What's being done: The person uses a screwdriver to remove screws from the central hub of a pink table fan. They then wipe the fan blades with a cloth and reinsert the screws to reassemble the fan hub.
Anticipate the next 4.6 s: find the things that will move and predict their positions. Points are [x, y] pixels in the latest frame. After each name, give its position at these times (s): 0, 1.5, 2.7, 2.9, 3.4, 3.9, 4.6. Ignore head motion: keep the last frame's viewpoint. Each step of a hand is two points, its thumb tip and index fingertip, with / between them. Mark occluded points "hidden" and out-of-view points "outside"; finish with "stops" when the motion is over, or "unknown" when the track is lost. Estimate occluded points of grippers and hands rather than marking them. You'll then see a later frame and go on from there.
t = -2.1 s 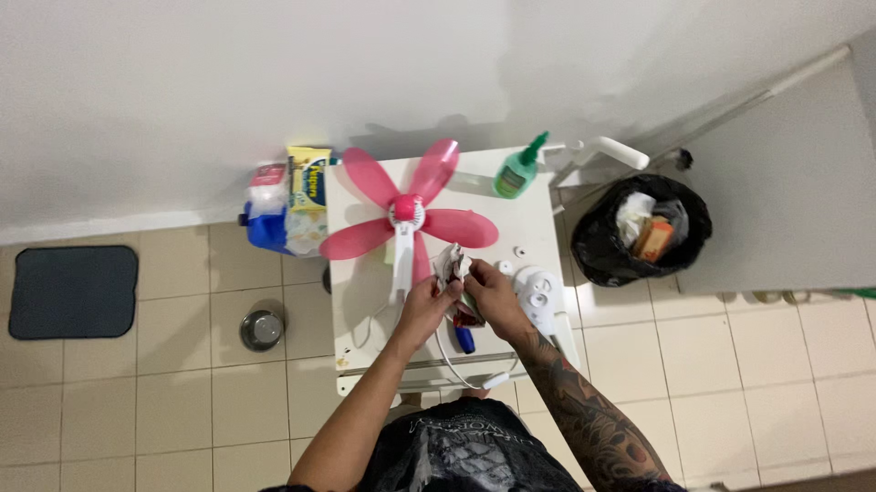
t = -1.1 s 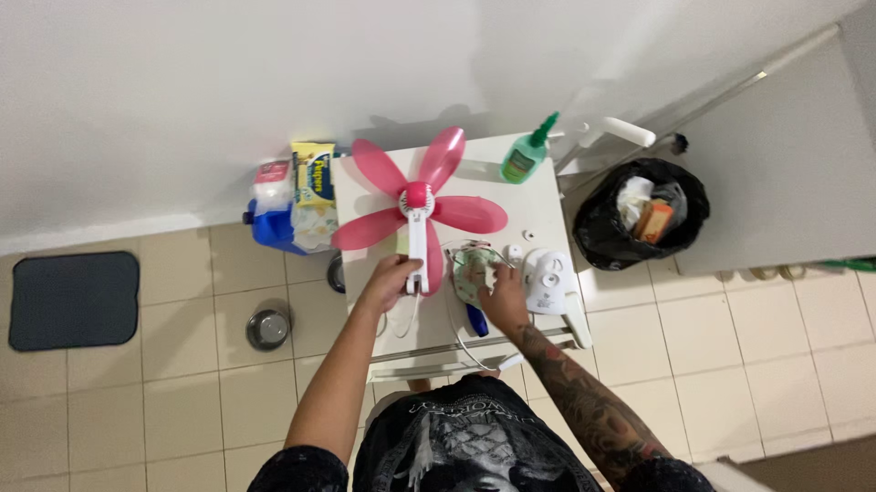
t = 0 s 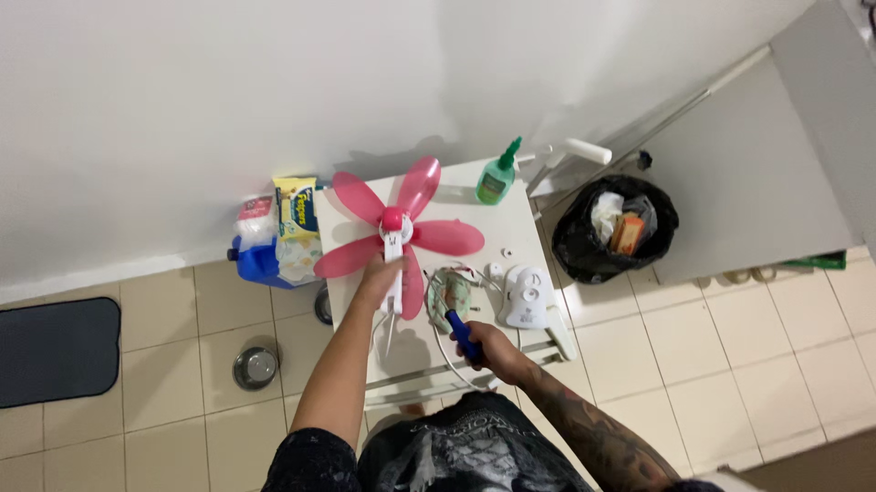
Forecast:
pink five-blade fan head: [394, 225] [399, 224] [389, 236] [387, 241] [384, 243] [391, 240] [394, 247]
blue-handled screwdriver: [458, 328] [450, 281] [454, 271] stops
white plastic fan arm half: [390, 271] [378, 303] [370, 315] [370, 314] [370, 315] [379, 302] [383, 309]
white plastic fan arm half: [398, 271] [387, 300] [381, 310] [383, 308] [382, 308] [387, 298] [393, 304]
left hand: [408, 259]/[405, 257] [393, 293]/[392, 264] [392, 276]/[387, 253] [392, 277]/[386, 248] [392, 277]/[384, 252] [403, 269]/[395, 251] [407, 275]/[401, 261]
right hand: [472, 333]/[455, 340] [462, 296]/[463, 273] [468, 280]/[471, 264] [474, 266]/[476, 254] [481, 254]/[477, 258] [483, 247]/[473, 267] [478, 262]/[478, 263]

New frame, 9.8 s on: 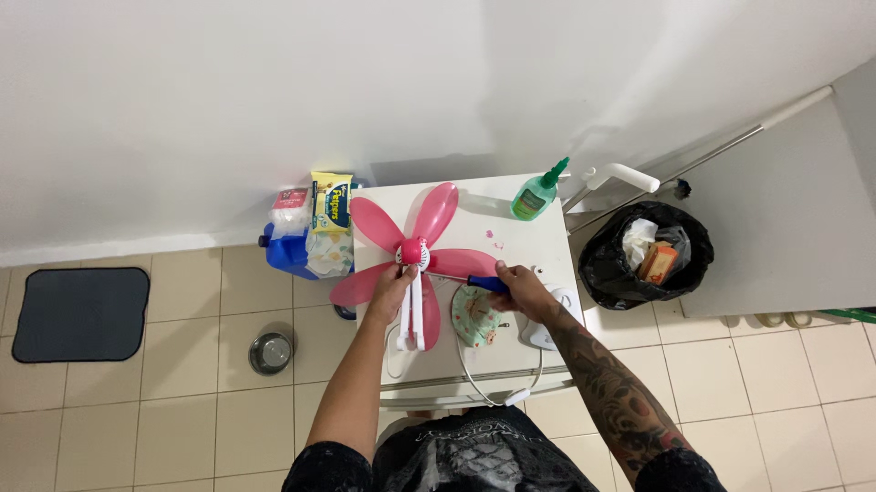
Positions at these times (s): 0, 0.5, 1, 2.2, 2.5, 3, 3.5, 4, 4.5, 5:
blue-handled screwdriver: [478, 282] [475, 291] [458, 282] [446, 285] [456, 283] [482, 287] [474, 275] stops
white plastic fan arm half: [405, 312] [405, 311] [417, 311] [422, 304] [414, 308] [415, 310] [398, 315] stops
white plastic fan arm half: [418, 310] [417, 310] [427, 307] [434, 304] [430, 304] [430, 306] [409, 308] [411, 313] stops
right hand: [499, 267]/[498, 278] [490, 308]/[485, 285] [441, 292]/[443, 301] [429, 298]/[439, 302] [445, 294]/[457, 295] [488, 297]/[487, 282] [486, 272]/[482, 266] [497, 261]/[496, 264] [499, 267]/[496, 261] [500, 268]/[498, 267]

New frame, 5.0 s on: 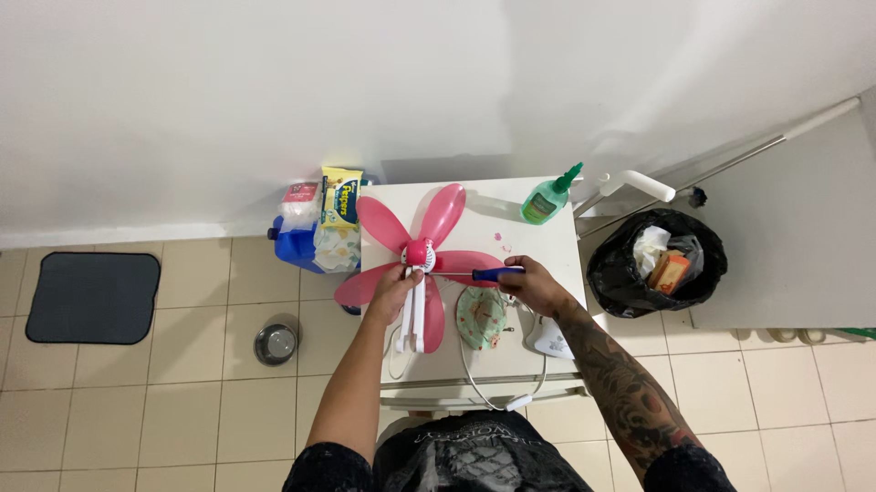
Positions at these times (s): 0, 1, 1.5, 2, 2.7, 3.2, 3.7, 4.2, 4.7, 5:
blue-handled screwdriver: [483, 275] [483, 281] [482, 283] [482, 280] [449, 282] [456, 282] [460, 280] [460, 278] [454, 282] [461, 280]
white plastic fan arm half: [407, 313] [408, 312] [410, 311] [414, 311] [410, 315] [411, 317] [408, 312] [409, 333] stops
white plastic fan arm half: [419, 312] [419, 311] [421, 310] [426, 308] [432, 305] [436, 296] [441, 291] [441, 291] [438, 293] [445, 291]
left hand: [420, 270]/[422, 271] [419, 272]/[422, 270] [419, 272]/[421, 271] [411, 266]/[423, 269] [405, 270]/[416, 274] [399, 272]/[413, 277] [399, 281]/[404, 273] [401, 283]/[401, 285] [420, 263]/[425, 274] [419, 265]/[423, 276]
right hand: [505, 269]/[503, 268] [505, 264]/[501, 281] [498, 280]/[497, 284] [465, 296]/[472, 302] [431, 302]/[438, 302] [438, 295]/[445, 295] stops

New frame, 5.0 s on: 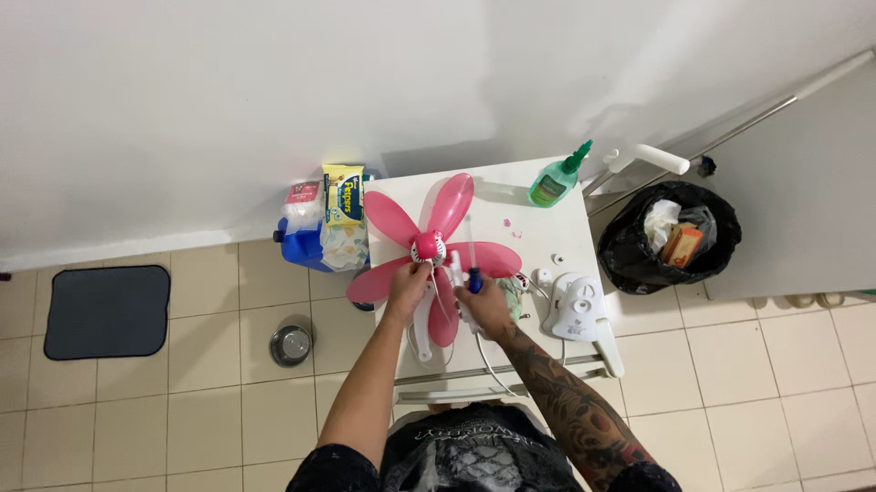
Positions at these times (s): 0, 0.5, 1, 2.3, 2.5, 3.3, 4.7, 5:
blue-handled screwdriver: [474, 275] [495, 274] [507, 273] [492, 313] stops
white plastic fan arm half: [458, 287] [473, 285] [490, 284] [503, 305] [514, 330] [554, 353] [548, 330] [542, 329]
small metal nut: hidden hidden hidden hidden [489, 261] [512, 261] hidden hidden
left hand: [430, 262]/[434, 273] [436, 263]/[428, 258] [464, 254]/[464, 256] [473, 259]/[474, 269] [484, 258]/[484, 267] [505, 263]/[503, 269] [496, 253]/[501, 259] [501, 254]/[497, 261]
right hand: [454, 290]/[461, 289] [473, 290]/[474, 288] [480, 293]/[495, 287] [495, 277]/[493, 250] [496, 279]/[502, 250] [518, 278]/[523, 248] [514, 282]/[511, 252] [514, 277]/[510, 250]

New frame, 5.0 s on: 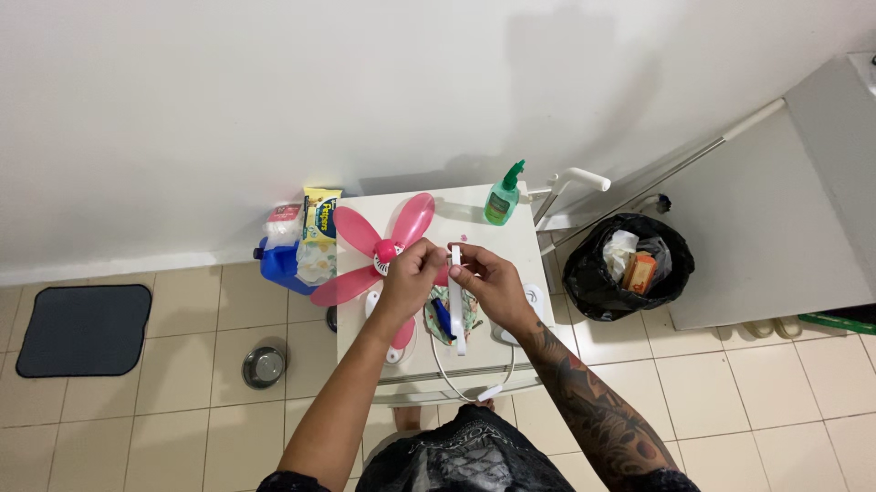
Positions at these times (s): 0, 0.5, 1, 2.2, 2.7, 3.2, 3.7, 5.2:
white plastic fan arm half: [456, 301] [454, 293] [442, 284] [426, 304] [430, 328] stops
small metal screw: hidden hidden [465, 255] [464, 298] [465, 274] [456, 262] [460, 262] [456, 271]
left hand: [444, 252]/[442, 260] [449, 254]/[447, 256] [454, 253]/[450, 248] [439, 279]/[418, 284] [423, 273]/[430, 275] [438, 252]/[447, 253] [445, 255]/[455, 252] [453, 275]/[454, 266]
right hand: [453, 272]/[452, 249] [455, 269]/[459, 253] [469, 251]/[458, 261] [465, 299]/[464, 296] [473, 279]/[469, 274] [467, 268]/[465, 260] [469, 267]/[468, 260] [464, 275]/[464, 274]

